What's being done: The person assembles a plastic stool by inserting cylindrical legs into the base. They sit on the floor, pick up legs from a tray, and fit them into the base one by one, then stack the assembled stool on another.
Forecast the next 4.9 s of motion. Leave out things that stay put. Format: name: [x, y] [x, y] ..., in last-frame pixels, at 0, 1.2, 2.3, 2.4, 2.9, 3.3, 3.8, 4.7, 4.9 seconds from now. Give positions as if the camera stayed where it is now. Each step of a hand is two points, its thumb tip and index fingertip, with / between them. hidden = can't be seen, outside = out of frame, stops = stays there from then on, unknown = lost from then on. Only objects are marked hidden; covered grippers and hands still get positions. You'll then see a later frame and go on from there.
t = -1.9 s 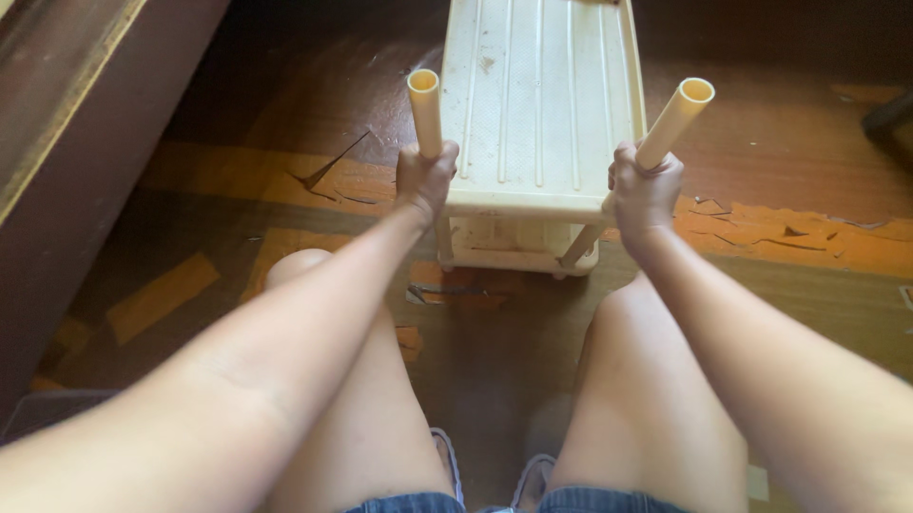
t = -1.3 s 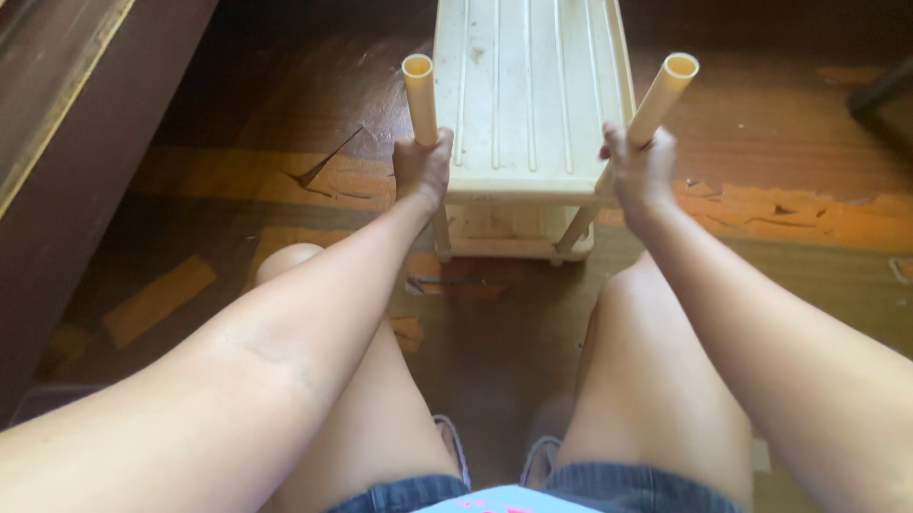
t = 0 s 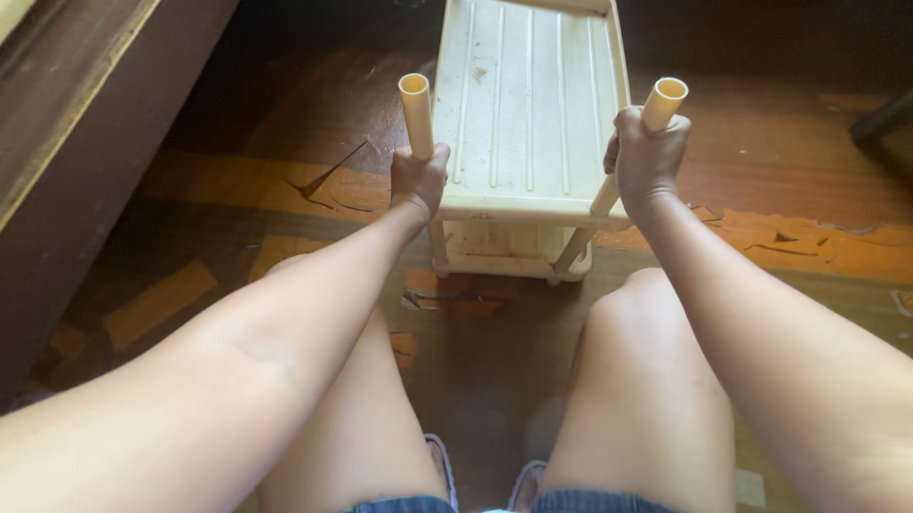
left hand: [442, 147]/[444, 170] [445, 146]/[444, 167] [442, 165]/[436, 173] [444, 171]/[433, 168] [436, 175]/[428, 167] [434, 166]/[425, 167] [428, 106]/[431, 108] unknown
right hand: [624, 116]/[615, 135] [609, 156]/[608, 169] [592, 175]/[611, 169] [592, 176]/[609, 170] [581, 172]/[592, 166] [577, 174]/[582, 182] [562, 80]/[538, 85] unknown

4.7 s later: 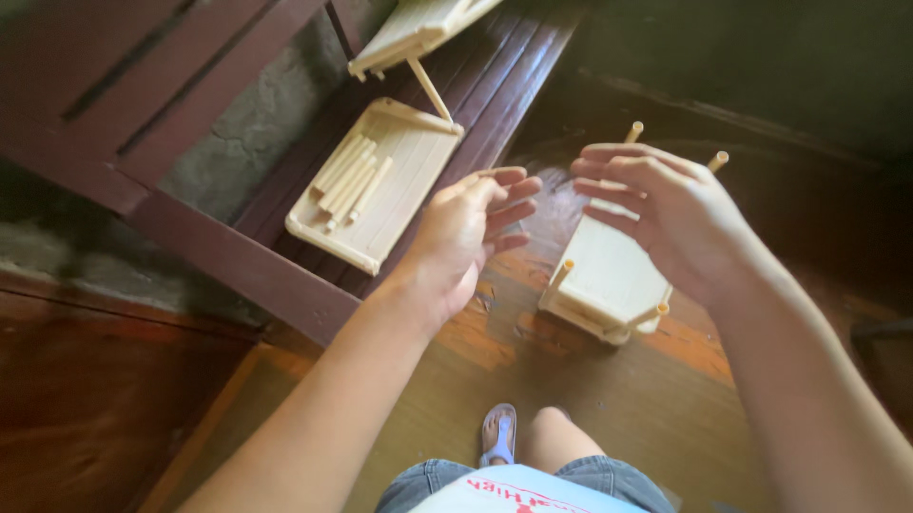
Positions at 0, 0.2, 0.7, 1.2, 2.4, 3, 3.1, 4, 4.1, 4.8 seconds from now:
cream ribbed plastic shelf tray: [414, 26] [414, 26] [414, 26] [414, 26] [463, 65] [475, 56] [483, 53] [488, 36] [490, 36] [511, 40]
left hand: [495, 194]/[519, 178] [504, 198]/[527, 179] [561, 203]/[574, 178] [532, 80]/[555, 64] [444, 139]/[436, 148] [452, 123]/[452, 132] [460, 115]/[461, 123] [480, 63]/[476, 76] [481, 70]/[477, 83] [496, 76]/[495, 86]
right hand: [621, 172]/[588, 160] [648, 177]/[610, 170] [753, 143]/[689, 142] [703, 27]/[650, 37] [529, 93]/[519, 101] [518, 95]/[517, 111] [517, 92]/[518, 115] [532, 59]/[527, 72] [534, 65]/[533, 78] [550, 77]/[542, 82]

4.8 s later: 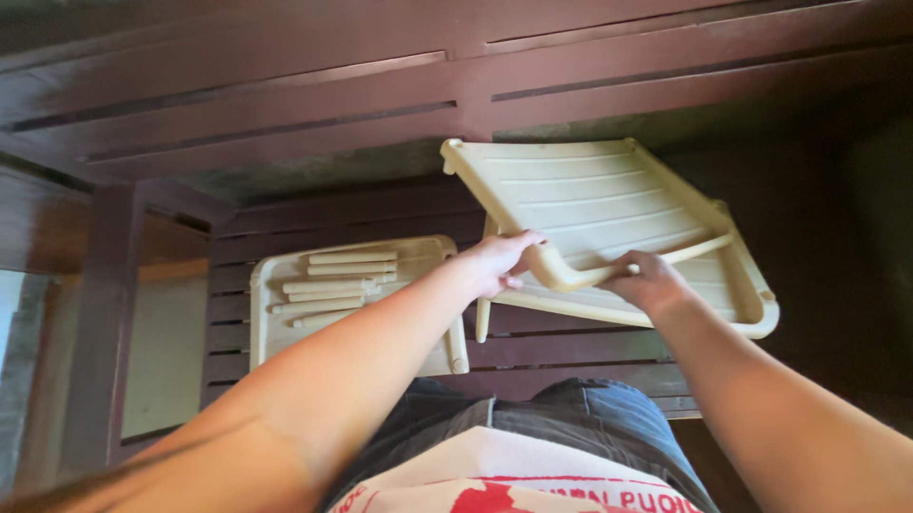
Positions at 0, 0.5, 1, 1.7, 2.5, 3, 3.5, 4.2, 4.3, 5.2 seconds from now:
cream ribbed plastic shelf tray: [585, 208] [569, 213] [576, 202] [563, 212] [555, 246] [621, 240] [669, 317] [705, 439] [706, 451] outside
left hand: [543, 237]/[539, 244] [474, 235]/[479, 246] [472, 208]/[478, 225] [522, 246]/[518, 261] [482, 276]/[479, 285] [479, 268]/[461, 273] [534, 265]/[517, 262] [592, 323]/[565, 309] [597, 319]/[564, 294] [635, 426]/[598, 422]
right hand: [617, 259]/[608, 258] [628, 265]/[620, 276] [635, 240]/[630, 255] [619, 258]/[614, 264] [593, 290]/[585, 299] [662, 303]/[661, 303] [695, 400]/[692, 382] outside/[712, 509] outside outside

